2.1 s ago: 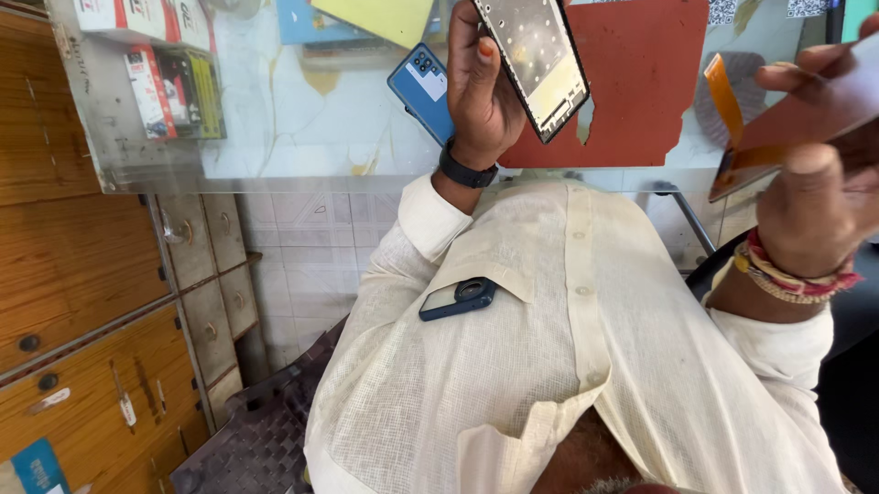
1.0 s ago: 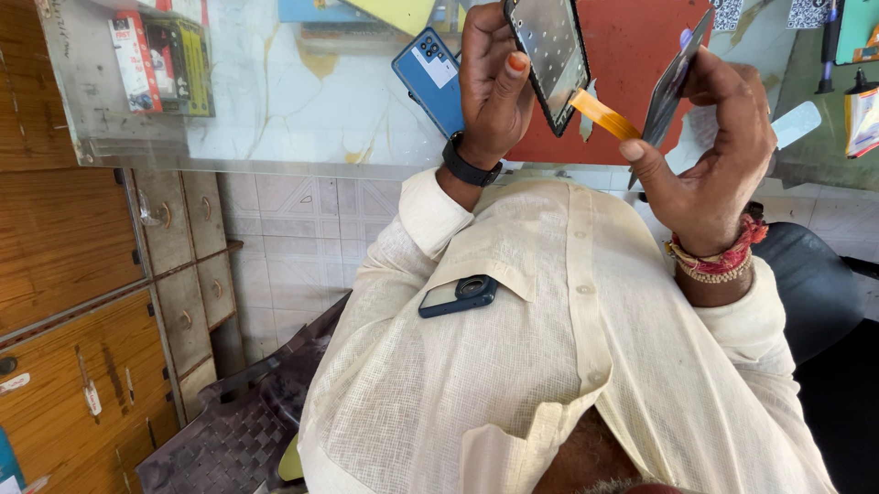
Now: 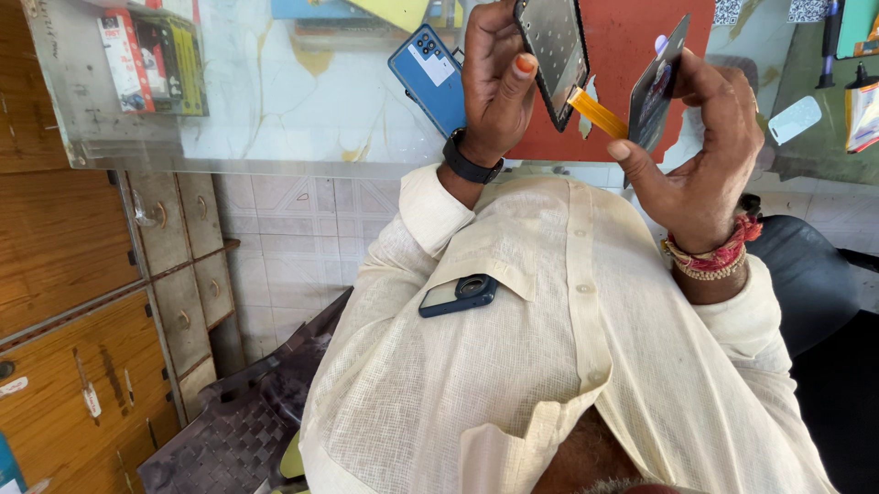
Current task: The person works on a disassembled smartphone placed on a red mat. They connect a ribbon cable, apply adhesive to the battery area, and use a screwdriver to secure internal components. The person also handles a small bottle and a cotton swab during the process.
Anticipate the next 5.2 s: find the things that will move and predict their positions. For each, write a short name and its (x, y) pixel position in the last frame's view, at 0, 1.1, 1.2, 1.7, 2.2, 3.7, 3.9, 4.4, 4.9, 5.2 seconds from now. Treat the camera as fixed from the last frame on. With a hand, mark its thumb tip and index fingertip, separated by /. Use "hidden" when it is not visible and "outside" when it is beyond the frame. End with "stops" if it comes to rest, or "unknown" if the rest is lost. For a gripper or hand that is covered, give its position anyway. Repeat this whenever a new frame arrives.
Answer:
black smartphone chassis: (554, 52) (585, 78) (586, 80) (574, 81) (564, 70) (534, 54) (533, 53) (536, 52) (546, 59) (538, 58)
replacement screen with orange ribbon cable: (657, 89) (663, 94) (659, 95) (674, 81) (695, 79) (733, 75) (731, 77) (757, 69) (725, 81) (670, 87)
left hand: (525, 66)/(525, 12) (566, 81)/(574, 26) (570, 84)/(574, 26) (566, 75)/(564, 29) (562, 74)/(556, 35) (500, 64)/(498, 16) (498, 63)/(498, 20) (498, 56)/outside (507, 54)/(519, 14) (504, 60)/(511, 14)
right hand: (601, 140)/(682, 59) (632, 130)/(691, 45) (628, 126)/(688, 42) (654, 116)/(688, 43) (651, 118)/(728, 36) (776, 98)/(738, 42) (775, 97)/(724, 52) (739, 122)/(752, 43) (682, 132)/(722, 49) (621, 143)/(679, 61)

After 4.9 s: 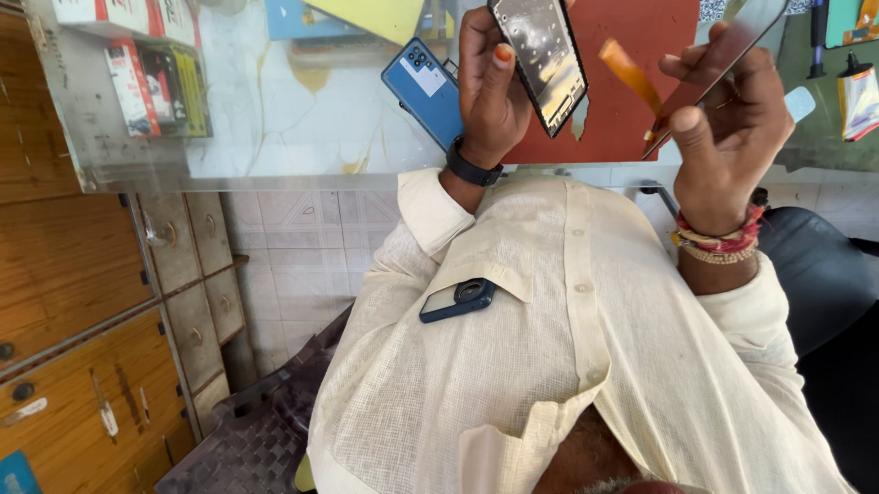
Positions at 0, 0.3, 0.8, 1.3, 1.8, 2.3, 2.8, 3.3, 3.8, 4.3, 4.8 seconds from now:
black smartphone chassis: (540, 58) (532, 58) (531, 60) (537, 58) (534, 58) (536, 52) (542, 54) (544, 55) (553, 62) (567, 87) (575, 89)
replacement screen with orange ribbon cable: (717, 69) (663, 78) (655, 78) (649, 79) (660, 82) (670, 80) (660, 81) (650, 80) (648, 82) (630, 98) (630, 93)
left hand: (502, 55)/(512, 16) (499, 61)/(504, 16) (499, 69)/(497, 19) (509, 71)/(501, 15) (503, 67)/(499, 13) (502, 62)/(500, 13) (507, 64)/(504, 14) (514, 66)/(511, 14) (523, 75)/(516, 18) (543, 86)/(539, 38) (556, 92)/(549, 42)
right hand: (677, 120)/(713, 38) (617, 135)/(671, 52) (605, 142)/(662, 68) (602, 143)/(662, 66) (614, 135)/(674, 65) (625, 127)/(690, 53) (613, 135)/(675, 60) (605, 138)/(668, 63) (619, 136)/(663, 58) (605, 130)/(642, 61) (605, 133)/(649, 66)

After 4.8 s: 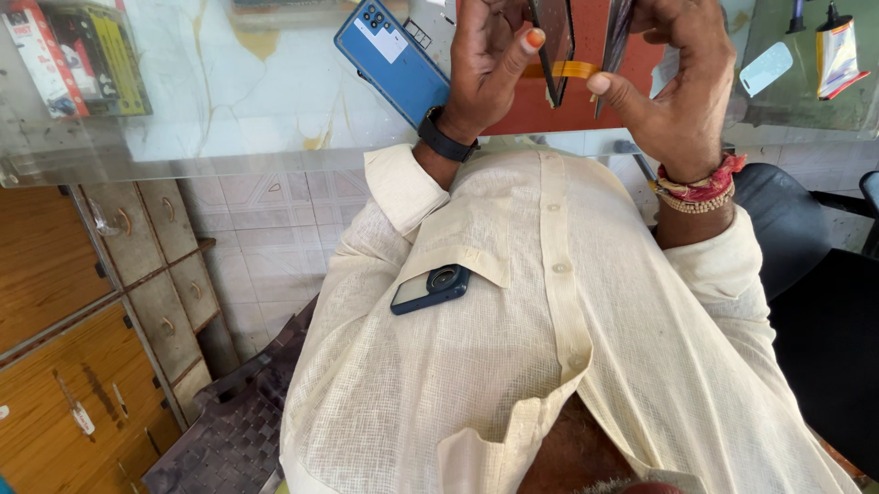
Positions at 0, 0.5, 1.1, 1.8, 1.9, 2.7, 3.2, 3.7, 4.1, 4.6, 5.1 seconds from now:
black smartphone chassis: (554, 41) (566, 44) (568, 49) (569, 52) (569, 52) (571, 57) (568, 59) (569, 60) (545, 47) (532, 31) (533, 37)
replacement screen with orange ribbon cable: (614, 44) (605, 47) (594, 46) (591, 49) (591, 49) (582, 52) (577, 54) (576, 55) (552, 43) (539, 26) (539, 33)
left hand: (533, 45)/outside (542, 45)/outside (548, 46)/outside (550, 48)/outside (549, 48)/outside (555, 49)/outside (554, 50)/(549, 1) (551, 47)/(548, 6) (483, 9)/outside outside outside
right hand: (586, 91)/(634, 11) (581, 83)/(628, 9) (575, 80)/(616, 11) (575, 82)/(614, 11) (573, 84)/(612, 14) (565, 88)/(603, 12) (557, 92)/(596, 12) (550, 87)/(588, 9) (651, 21)/(640, 1) (597, 48)/(576, 44) (570, 60)/(569, 40)

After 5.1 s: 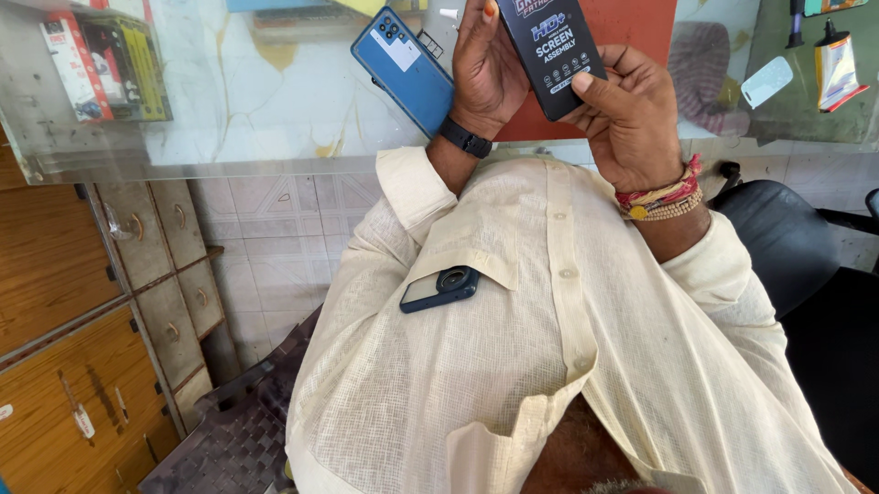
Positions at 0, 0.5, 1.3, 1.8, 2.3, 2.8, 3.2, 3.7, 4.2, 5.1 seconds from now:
black smartphone chassis: (547, 52) (540, 45) (550, 22) (569, 27) (568, 18) outside (572, 30) (563, 33) (567, 33) (549, 27)
replacement screen with orange ribbon cable: (552, 48) (546, 40) (555, 20) (574, 25) (573, 16) hidden hidden hidden hidden hidden
left hand: (485, 10)/outside (473, 8)/outside (507, 26)/outside (524, 32)/outside outside (528, 10)/outside (510, 31)/(524, 23) (516, 56)/(513, 46) (518, 74)/(519, 38) (552, 81)/(547, 63)
right hand: (582, 73)/(581, 55) (637, 63)/(579, 64) (583, 97)/(585, 70) (594, 88)/(572, 62) (599, 72)/(593, 46) (680, 26)/(666, 12) (635, 46)/(617, 27) (623, 71)/(636, 55) (639, 64)/(632, 36) (569, 89)/(599, 48)

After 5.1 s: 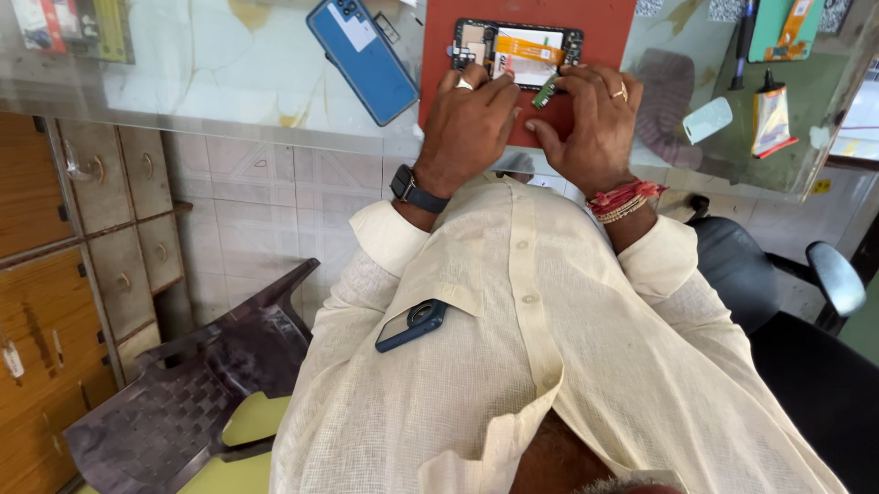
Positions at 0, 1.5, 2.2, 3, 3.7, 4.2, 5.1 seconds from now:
black smartphone chassis: (518, 56) (558, 65) (566, 61) (577, 62) (577, 61) (577, 62) (599, 61)
small green circuit board: (547, 92) (605, 3) (647, 13) (641, 38) (633, 45) stops
left hand: (517, 110)/(514, 91) (527, 92)/(522, 72) (537, 92)/(526, 74) (529, 69)/(544, 24) (550, 70)/(565, 20) (548, 68)/(564, 26) (585, 92)/(607, 33)
right hand: (534, 118)/(564, 85) (621, 31)/outside (638, 56)/outside (633, 79)/(653, 14) (629, 81)/(640, 25) (630, 86)/(637, 41) (632, 83)/(635, 60)

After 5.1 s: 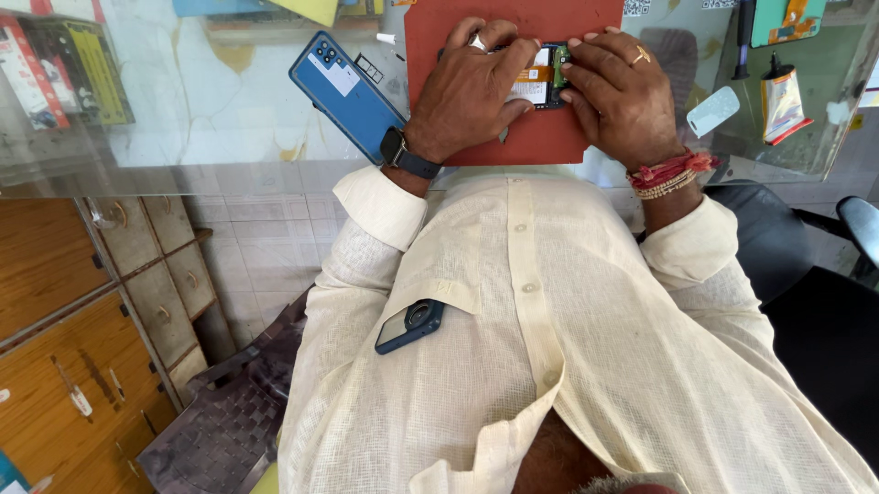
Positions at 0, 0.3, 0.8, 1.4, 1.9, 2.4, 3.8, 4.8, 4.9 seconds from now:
black smartphone chassis: (530, 75) (530, 76) (527, 73) (515, 63) stops
left hand: (526, 104)/(534, 48) (528, 101)/(540, 39) (526, 104)/(541, 39) (533, 83)/(536, 58) (535, 100)/(556, 56) (535, 94)/(550, 62) (541, 100)/(550, 72) stops
right hand: (570, 91)/(568, 70) (572, 80)/(567, 69) (563, 88)/(567, 68) (543, 110)/(569, 63) (562, 90)/(583, 59) (578, 99)/(565, 71) (553, 92)/(554, 56) (564, 87)/(565, 52) (561, 88)/(562, 51)

